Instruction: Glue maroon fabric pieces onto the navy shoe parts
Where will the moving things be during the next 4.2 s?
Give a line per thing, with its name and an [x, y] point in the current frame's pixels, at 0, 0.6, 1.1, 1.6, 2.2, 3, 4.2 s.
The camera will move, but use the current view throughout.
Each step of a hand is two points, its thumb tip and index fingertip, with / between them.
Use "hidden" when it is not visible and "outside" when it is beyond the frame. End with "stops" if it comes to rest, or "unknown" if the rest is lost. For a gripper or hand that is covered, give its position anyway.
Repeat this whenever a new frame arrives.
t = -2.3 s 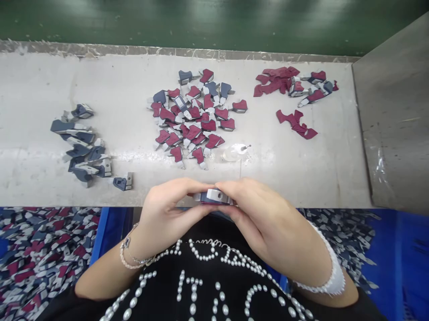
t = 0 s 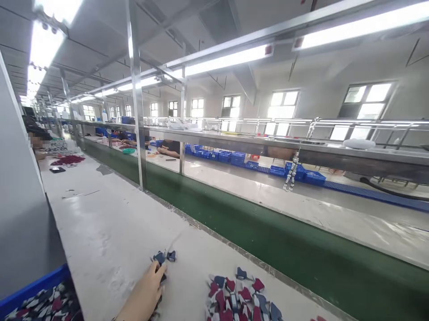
navy and grey shoe part: hidden [153, 280] [178, 308] outside stops
left hand: [158, 287]/[168, 268] [152, 291]/[160, 270] [180, 298]/[179, 301] outside outside outside outside

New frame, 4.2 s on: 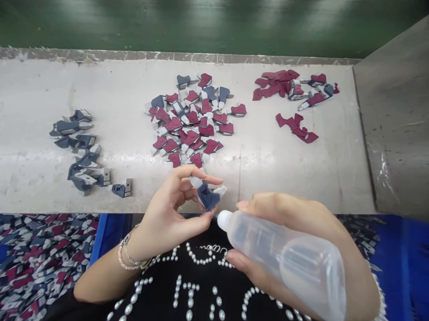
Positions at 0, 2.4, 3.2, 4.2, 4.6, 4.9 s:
clear plastic glue bottle: [285, 259] [347, 226] [248, 159] stops
navy and grey shoe part: [208, 194] [203, 192] [201, 184] [210, 191] [213, 193] [213, 197]
left hand: [217, 211]/[205, 180] [213, 209]/[196, 179] [207, 188]/[199, 181] [213, 197]/[207, 190] [220, 204]/[214, 196] [219, 211]/[212, 201]
right hand: [216, 243]/[251, 240] [264, 214]/[280, 173] [274, 132]/[273, 123] [223, 195]/[230, 202] [219, 197]/[234, 201] [224, 195]/[222, 191]

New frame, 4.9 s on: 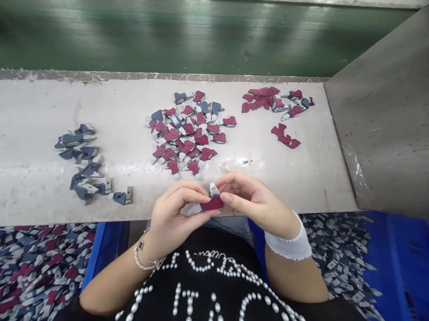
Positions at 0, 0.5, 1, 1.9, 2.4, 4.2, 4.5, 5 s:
clear plastic glue bottle: [239, 165] [239, 165] [239, 165] [239, 165] [239, 165] [300, 204] [297, 197] [284, 222]
navy and grey shoe part: [209, 199] [211, 204] [211, 208] [206, 204] [207, 206] hidden hidden hidden
maroon fabric piece: [212, 204] [213, 210] [212, 215] [207, 210] [206, 213] hidden hidden hidden
navy and grey shoe part: hidden hidden hidden hidden hidden [98, 139] [187, 178] [211, 199]
left hand: [215, 212]/[208, 202] [216, 219]/[209, 211] [216, 224]/[207, 216] [212, 213]/[209, 206] [215, 217]/[208, 211] [124, 159]/[127, 148] [200, 193]/[187, 171] [222, 215]/[212, 192]
right hand: [218, 195]/[217, 193] [220, 202]/[215, 206] [217, 204]/[210, 210] [219, 210]/[199, 196] [216, 212]/[198, 196] [317, 237]/[267, 182] [279, 213]/[259, 179] [242, 223]/[255, 205]

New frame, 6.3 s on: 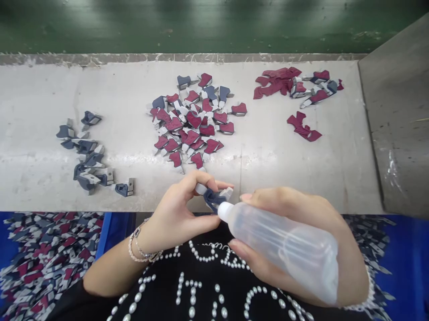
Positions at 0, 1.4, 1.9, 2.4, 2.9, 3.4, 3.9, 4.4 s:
clear plastic glue bottle: [282, 245] [294, 259] [292, 258] [293, 244] [334, 201] [250, 161] [243, 163] [243, 163]
navy and grey shoe part: [213, 198] [212, 198] [211, 198] [212, 199] [203, 197] [199, 189] [203, 190] hidden
left hand: [223, 216]/[216, 194] [221, 213]/[214, 191] [218, 208]/[212, 192] [219, 211]/[213, 192] [218, 219]/[203, 188] [210, 199]/[198, 183] [207, 194]/[200, 184] unknown
right hand: [220, 234]/[246, 229] [231, 249]/[263, 245] [232, 242]/[273, 241] [233, 236]/[268, 228] [274, 220]/[290, 166] [240, 171]/[240, 152] [297, 123]/[300, 117] [304, 133]/[295, 137]

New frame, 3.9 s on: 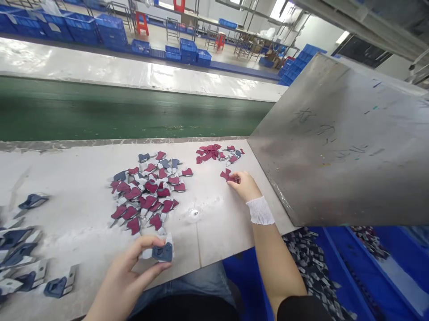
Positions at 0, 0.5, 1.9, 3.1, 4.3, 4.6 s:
navy and grey shoe part: [162, 252] hidden [173, 256] [169, 258] [169, 274] [148, 229]
maroon fabric piece: [233, 179] [227, 189] [177, 262] [168, 265] [150, 239] [147, 235]
right hand: [228, 177]/[229, 173] [224, 188]/[222, 191] [182, 253]/[186, 256] [176, 259]/[166, 255] [179, 275]/[170, 285] [192, 257]/[182, 236]

